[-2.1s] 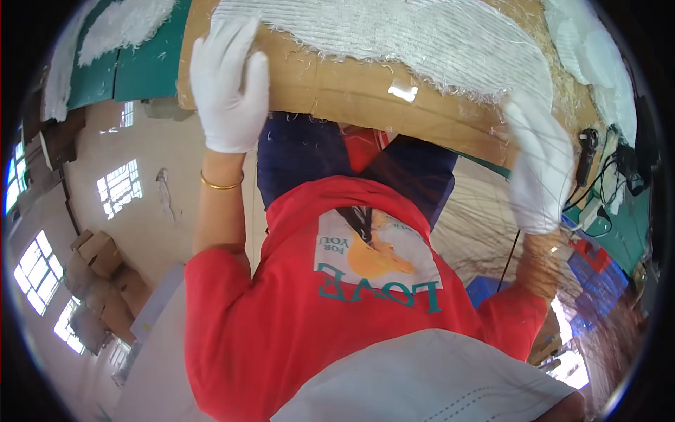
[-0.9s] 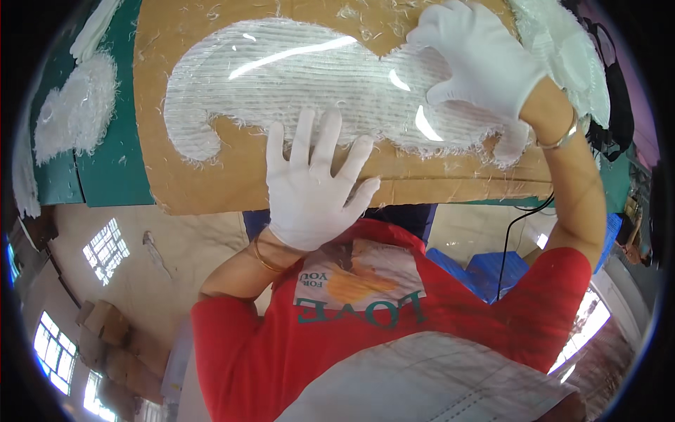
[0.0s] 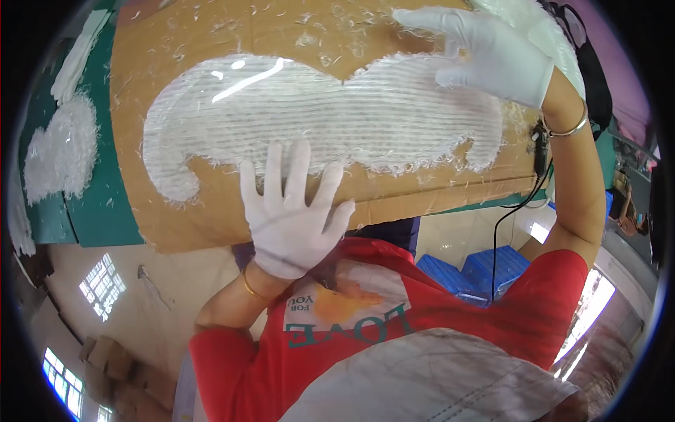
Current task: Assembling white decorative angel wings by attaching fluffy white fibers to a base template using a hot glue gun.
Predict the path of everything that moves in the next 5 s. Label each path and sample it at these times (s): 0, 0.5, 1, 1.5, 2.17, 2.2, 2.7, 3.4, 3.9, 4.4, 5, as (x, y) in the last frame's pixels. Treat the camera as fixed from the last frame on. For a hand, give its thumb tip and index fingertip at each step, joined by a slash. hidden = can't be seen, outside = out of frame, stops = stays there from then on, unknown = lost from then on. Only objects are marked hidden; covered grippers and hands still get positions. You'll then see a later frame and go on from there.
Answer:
clear plastic wing template: (332, 121) (309, 121) (285, 124) (298, 121) (302, 114) (303, 115) (341, 113) (337, 118) (336, 115) (337, 121) (338, 114)
left hand: (341, 203)/(332, 168) (341, 202)/(330, 165) (352, 203)/(333, 163) (369, 196)/(353, 161) (370, 196)/(352, 161) (370, 196)/(352, 161) (367, 190)/(358, 157) (292, 143)/(272, 94) (304, 131)/(297, 75) (293, 131)/(290, 78) (300, 123)/(302, 71)
right hand: (433, 70)/(406, 24) (333, 71)/(315, 34) (224, 85)/(196, 53) (201, 109)/(199, 98) (181, 102)/(190, 90) (180, 103)/(189, 90) (290, 12)/outside (364, 152)/(365, 107) (355, 154)/(366, 117) (430, 109)/(426, 83) (442, 136)/(439, 120)

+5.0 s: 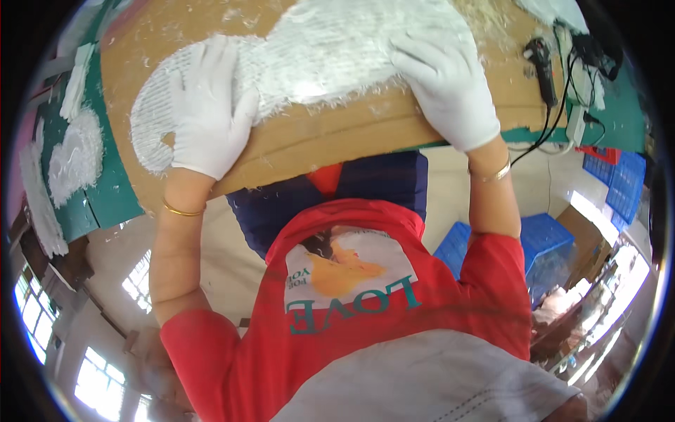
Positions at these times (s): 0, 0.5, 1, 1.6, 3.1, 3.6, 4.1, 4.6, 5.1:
clear plastic wing template: (276, 72) (268, 74) (258, 83) (264, 80) (282, 65) (285, 67) (290, 65) (267, 75) (264, 77)
left hand: (249, 90)/(237, 44) (248, 104)/(229, 63) (230, 126)/(202, 91) (226, 126)/(200, 93) (212, 169)/(173, 134) (208, 181)/(172, 143) (156, 159)/(119, 141) (147, 114)/(147, 123) (155, 117)/(151, 128)
right hand: (411, 73)/(397, 53) (330, 46)/(304, 13) (354, 45)/(321, 12) (338, 56)/(315, 14) (375, 34)/(343, 1) (374, 34)/(341, 1) (375, 37)/(342, 2) (365, 36)/(330, 4) (366, 32)/outside

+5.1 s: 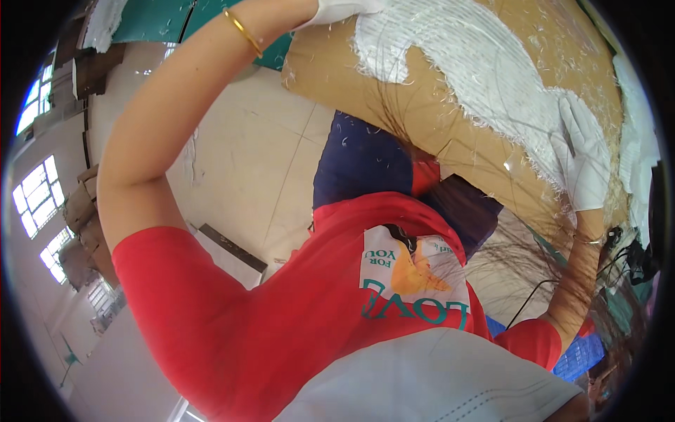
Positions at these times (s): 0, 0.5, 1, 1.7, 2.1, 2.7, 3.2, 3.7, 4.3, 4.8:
clear plastic wing template: (517, 105) (519, 110) (515, 112) (530, 121) stops
left hand: (377, 9)/(356, 11) (366, 3)/(347, 1) (362, 114)/(369, 76) (484, 178)/(513, 137) (507, 193)/(543, 157) (553, 198)/(582, 177) (558, 172)/(564, 171) (554, 170)/(559, 168) (556, 174)/(559, 172) (565, 183)/(571, 177)
right hand: (556, 133)/(562, 98) (553, 129)/(559, 92) (556, 136)/(561, 100) (626, 244)/(636, 218) (574, 228)/(594, 222) (586, 223)/(600, 213) (576, 210)/(587, 196) (583, 206)/(590, 205) (583, 197)/(587, 194) (582, 199)/(586, 197)

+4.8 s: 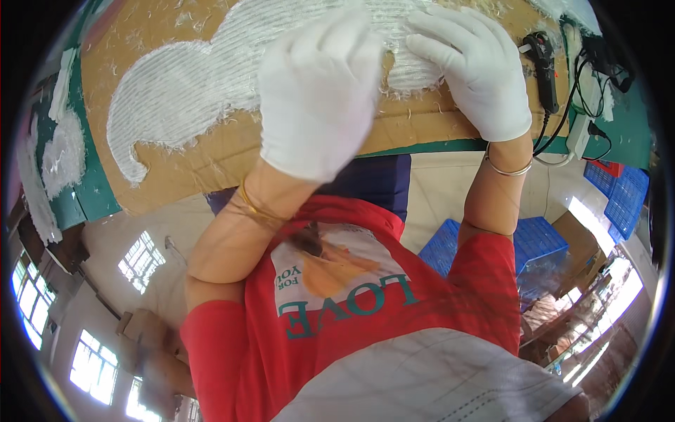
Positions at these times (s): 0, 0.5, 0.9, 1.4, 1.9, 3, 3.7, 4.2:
black hot glue gun: (543, 68) (543, 68) (543, 68) (543, 68) (549, 66) (261, 24) (234, 44) (273, 35)
left hand: (367, 62)/(367, 46) (374, 91)/(370, 99) (393, 180)/(401, 164) (338, 150)/(308, 74) (212, 152)/(182, 105) (231, 156)/(200, 111) (265, 169)/(239, 106) (264, 170)/(241, 108)
right hand: (427, 50)/(417, 42) (420, 46)/(403, 32) (449, 58)/(421, 43) (554, 88)/(573, 85) (540, 76)/(556, 81) (373, 45)/(373, 26) (335, 67)/(352, 46) (342, 75)/(354, 60)

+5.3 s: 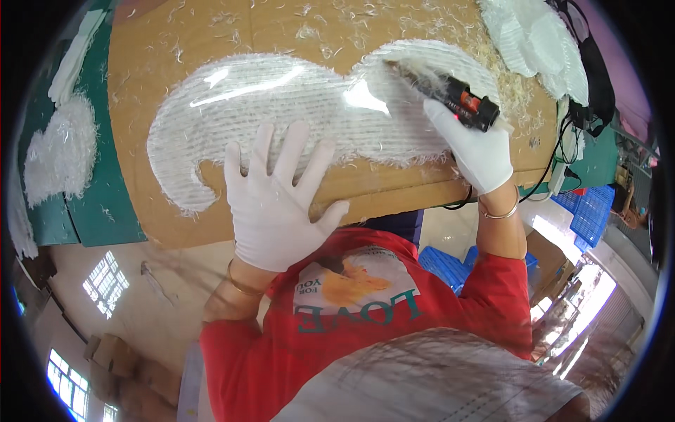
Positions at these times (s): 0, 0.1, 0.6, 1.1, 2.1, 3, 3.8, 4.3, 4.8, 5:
black hot glue gun: (451, 95) (444, 103) (450, 98) (452, 101) (461, 102) (486, 104) (456, 103) (475, 98) (482, 101) (483, 102)
left hand: (330, 202)/(327, 143) (327, 202)/(324, 144) (324, 203)/(323, 143) (318, 206)/(320, 144) (316, 211)/(315, 150) (321, 211)/(314, 150) (329, 209)/(315, 149) (320, 206)/(317, 149) stops
right hand: (420, 112)/(420, 93) (416, 111)/(416, 90) (417, 114)/(417, 91) (423, 116)/(426, 96) (431, 115)/(440, 103) (449, 117)/(447, 106) (424, 115)/(432, 95) (441, 101)/(448, 102) (452, 103)/(457, 102) (458, 105)/(464, 103)

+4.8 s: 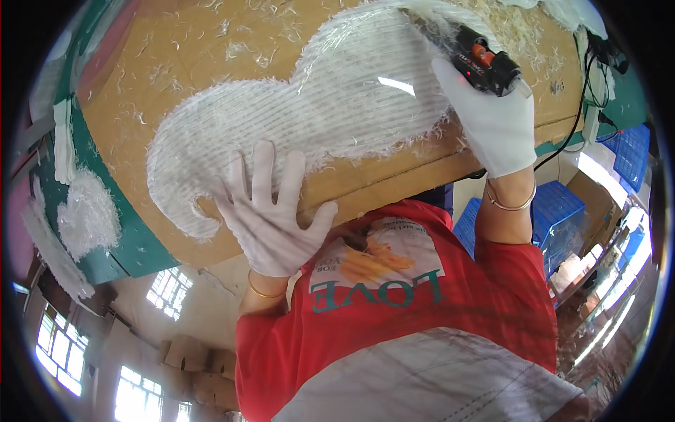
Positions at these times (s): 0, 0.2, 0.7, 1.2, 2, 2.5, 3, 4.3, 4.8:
black hot glue gun: (471, 53) (472, 55) (477, 51) (531, 23) (493, 9) (509, 17) (518, 28) hidden hidden
left hand: (323, 202)/(297, 150) (321, 203)/(298, 151) (318, 203)/(298, 153) (321, 202)/(295, 153) (322, 198)/(293, 153) (314, 200)/(292, 151) (314, 200)/(290, 151) (303, 199)/(282, 149) (301, 197)/(283, 148)
right hand: (434, 63)/(446, 58) (443, 64)/(455, 57) (450, 68)/(461, 58) (499, 42)/(504, 18) (483, 29)/(501, 26) (500, 36)/(515, 28) (512, 25)/(529, 14) (526, 63)/(530, 42) (534, 71)/(538, 50)

